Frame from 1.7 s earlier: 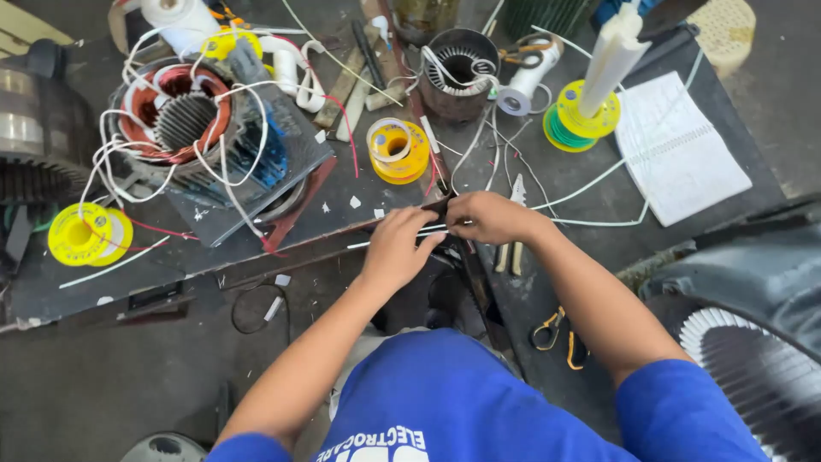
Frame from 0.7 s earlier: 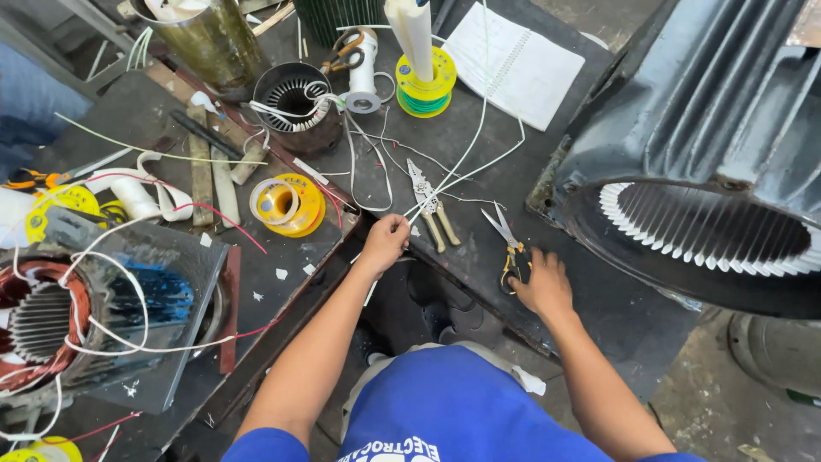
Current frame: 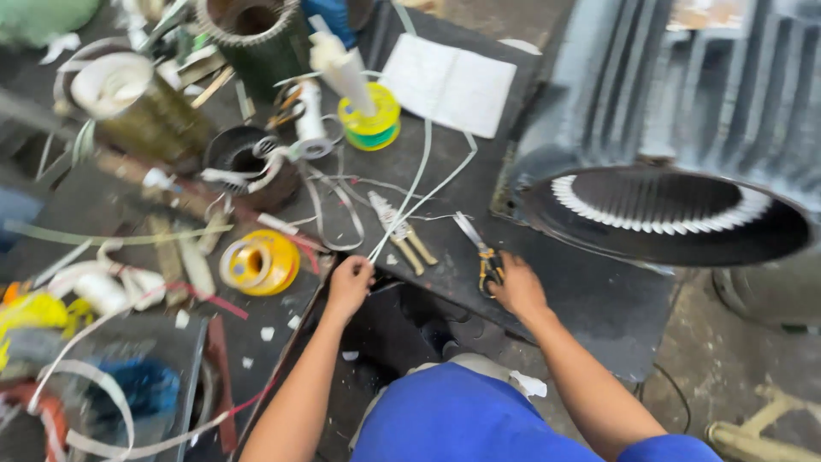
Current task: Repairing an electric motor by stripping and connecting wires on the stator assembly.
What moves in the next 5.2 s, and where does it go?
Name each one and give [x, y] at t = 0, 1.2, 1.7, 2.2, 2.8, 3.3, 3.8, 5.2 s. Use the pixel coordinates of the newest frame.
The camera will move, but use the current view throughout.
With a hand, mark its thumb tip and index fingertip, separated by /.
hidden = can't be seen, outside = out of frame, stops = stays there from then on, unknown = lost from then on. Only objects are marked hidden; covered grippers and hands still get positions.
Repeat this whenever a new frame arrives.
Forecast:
scissors with yellow-black handles: [484, 257] [429, 266] [420, 263] [434, 261] [462, 260] stops
short white sleeving piece: hidden hidden hidden [353, 309] [335, 361] [297, 391] [288, 451] outside
red stator lead wire with white sleeve: [212, 424] [212, 424] [212, 424] [212, 424] [212, 424] [224, 420] [246, 457] outside
left hand: [369, 266]/[371, 266] [382, 251]/[385, 251] [377, 249]/[378, 251] [349, 261]/[349, 254] [287, 371]/[284, 360] [242, 428]/[219, 429] [258, 441]/[253, 436] outside
right hand: [490, 285]/[501, 255] [419, 283]/[421, 278] [410, 282]/[418, 275] [456, 281]/[445, 253] [327, 360]/[306, 355] [269, 394]/[263, 390] [244, 451]/[235, 451] outside

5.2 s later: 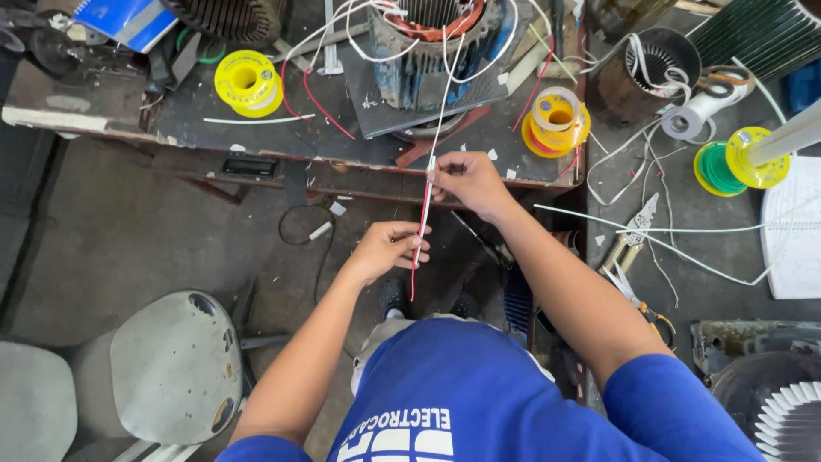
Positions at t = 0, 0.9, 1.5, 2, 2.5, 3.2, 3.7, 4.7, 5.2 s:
short white sleeving piece: [425, 212] [428, 214] [435, 214] [500, 203] [555, 273] [568, 255] [538, 243] [489, 212] [479, 207]
red stator lead wire with white sleeve: [427, 193] [433, 194] [438, 186] [438, 184] [469, 174] [475, 171] [487, 175] [472, 167] [462, 159]
left hand: [421, 239]/[428, 229] [421, 239]/[427, 226] [431, 238]/[438, 228] [433, 247]/[438, 239] [512, 229]/[517, 227] [524, 223]/[528, 220] [530, 236]/[533, 231] [480, 175]/[484, 160] [464, 161]/[467, 165]
right hand: [429, 177]/[428, 173] [435, 179]/[434, 174] [440, 180]/[436, 175] [498, 168]/[495, 159] [554, 275]/[556, 271] [564, 254]/[566, 251] [537, 244]/[536, 240] [488, 211]/[483, 209] [480, 206]/[476, 202]

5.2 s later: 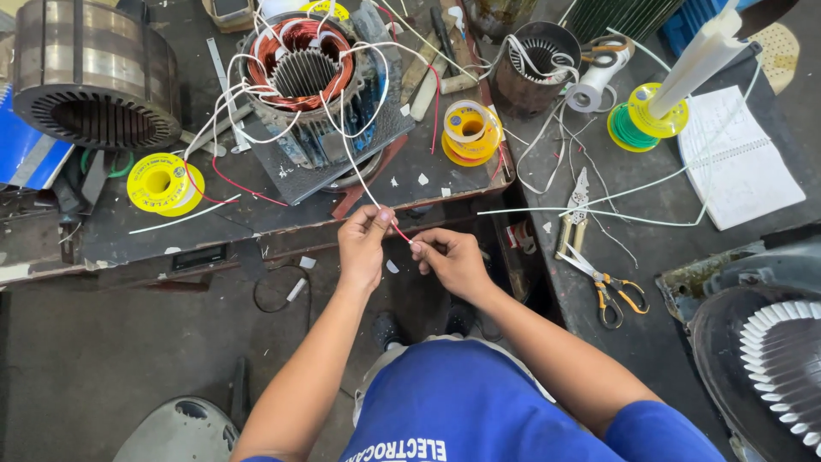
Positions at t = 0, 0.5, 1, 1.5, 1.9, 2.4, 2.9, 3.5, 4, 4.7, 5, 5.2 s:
short white sleeving piece: [416, 246] [427, 269] [412, 285] [405, 288] [383, 300] [323, 306] [295, 302] [304, 321] [299, 313] [307, 305] [310, 288] [324, 283]
red stator lead wire with white sleeve: [381, 209] [398, 213] [382, 221] [369, 223] [372, 229] [317, 225] [297, 220] [311, 199] [315, 196] [325, 186] [321, 207] [327, 204]
left hand: [387, 207]/[391, 209] [420, 275]/[432, 270] [433, 326]/[435, 319] [435, 332]/[438, 331] [386, 351]/[397, 362] [321, 362]/[323, 394] [295, 364]/[310, 362] [301, 367]/[310, 370] [297, 368]/[304, 372] [295, 361]/[292, 390] [296, 358]/[307, 367] [317, 353]/[331, 352]
right hand: [416, 245]/[411, 242] [406, 221]/[399, 225] [385, 226]/[378, 230] [374, 225]/[366, 231] [378, 243]/[370, 234] [319, 238]/[319, 239] [299, 236]/[303, 239] [307, 287]/[307, 265] [304, 279]/[317, 259] [320, 275]/[326, 249] [337, 228]/[331, 213] [336, 222]/[314, 234]

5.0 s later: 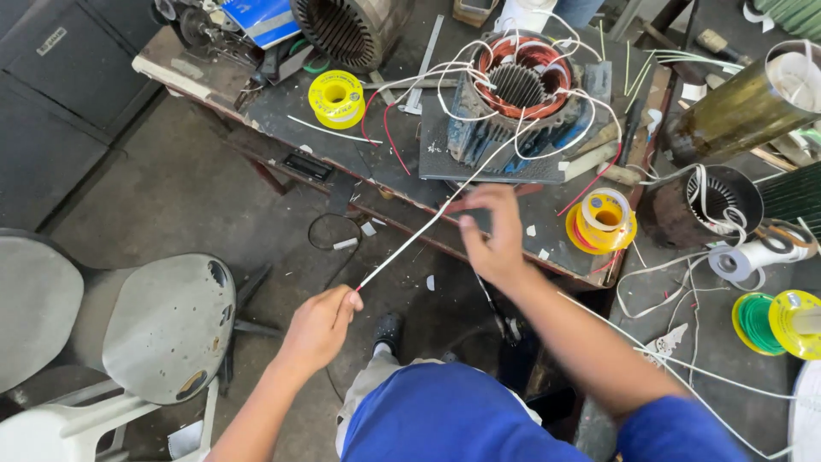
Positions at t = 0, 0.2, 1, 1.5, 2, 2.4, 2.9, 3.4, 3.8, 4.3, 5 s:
long white insulation sleeving: [699, 398] [699, 398] [699, 398] [699, 398] [699, 398] [699, 398] [699, 398] [699, 398] [708, 397] [758, 393] [777, 392]
short white sleeving piece: [400, 250] [416, 254] [431, 276] [435, 274] [441, 276] [447, 276] [455, 276] [465, 274] [495, 274] [556, 278] [585, 261]
red stator lead wire with white sleeve: [455, 195] [475, 194] [498, 207] [501, 219] [505, 222] [497, 223] [509, 231] [516, 229] [547, 236] [601, 229] [636, 225]
left hand: [353, 295]/[353, 308] [369, 303]/[377, 311] [396, 319]/[382, 345] [394, 318]/[381, 344] [404, 321]/[389, 344] [413, 331]/[426, 330] [423, 348]/[432, 337] [440, 322]/[449, 318] [479, 273]/[491, 268] [538, 246]/[546, 234] [564, 243]/[569, 236]
right hand: [459, 220]/[465, 205] [460, 215]/[435, 211] [478, 199]/[464, 208] [472, 226]/[469, 226] [474, 219]/[472, 233] [474, 226]/[465, 220] [475, 234]/[471, 229] [546, 269]/[554, 256] [588, 332]/[592, 317] [569, 272]/[572, 266] [573, 268]/[578, 261]

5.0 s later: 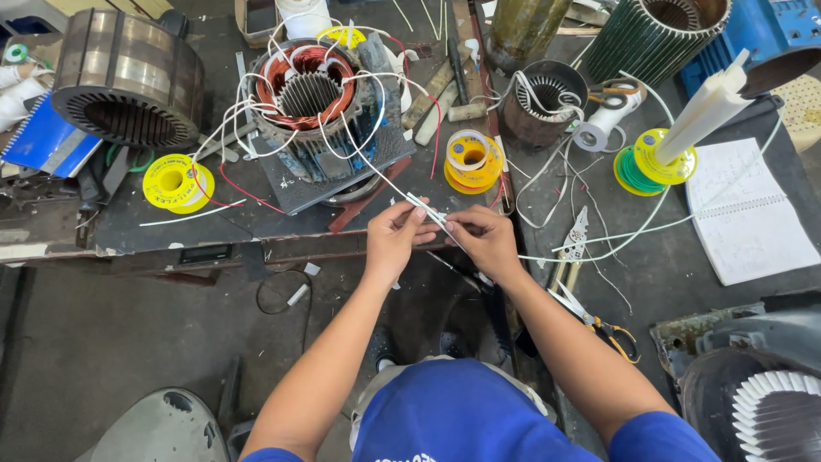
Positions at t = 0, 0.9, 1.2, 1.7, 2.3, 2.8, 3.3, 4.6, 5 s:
long white insulation sleeving: [613, 250] [618, 253] [620, 249] [637, 246] [637, 247] [650, 259] [677, 256] [761, 266] [780, 308]
short white sleeving piece: [436, 219] [433, 217] [444, 227] [449, 225] [451, 228] [402, 207] stops
red stator lead wire with white sleeve: [398, 191] [396, 191] [392, 193] [390, 192] [390, 194] [379, 181] stops
left hand: [424, 209]/[427, 198] [420, 204]/[427, 197] [412, 202]/[419, 196] [408, 201]/[412, 195] [407, 203]/[413, 197] [464, 265]/[461, 258] [558, 256]/[556, 253] [580, 223]/[581, 220] [509, 208]/[507, 202]
right hand: [444, 225]/[444, 217] [450, 224]/[448, 215] [467, 235]/[459, 229] [489, 249]/[486, 242] [493, 247]/[491, 246] [520, 250]/[516, 251] [558, 259]/[550, 259] [602, 265]/[588, 262] [599, 289]/[584, 292]

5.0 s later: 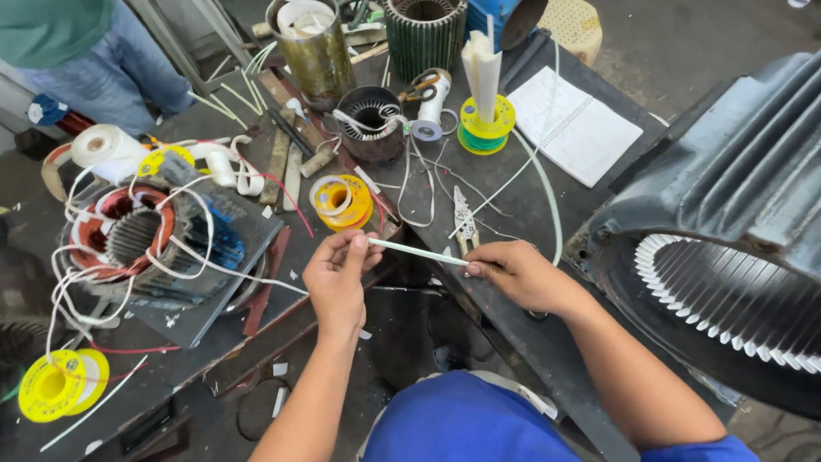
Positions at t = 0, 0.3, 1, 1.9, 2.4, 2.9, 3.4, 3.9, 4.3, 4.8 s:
long white insulation sleeving: [555, 218] [540, 236] [555, 230] [533, 212] [512, 211] [494, 225] [415, 294] [416, 296] [371, 258] [372, 262]
left hand: [361, 237]/[359, 232] [414, 279]/[410, 252] [408, 268]/[405, 270] [404, 272]/[400, 260] [378, 264]/[390, 268] [375, 251]/[392, 256] [386, 239]/[399, 236] [391, 233]/[403, 229] [320, 206]/[335, 200] [312, 214]/[313, 199]
right hand: [468, 262]/[462, 270] [432, 270]/[425, 280] [426, 267]/[422, 264] [412, 266]/[421, 268] [392, 259]/[397, 261] [390, 241]/[388, 243] [401, 235]/[397, 226] [403, 241]/[395, 223] [384, 272]/[372, 258] [388, 272]/[379, 278]

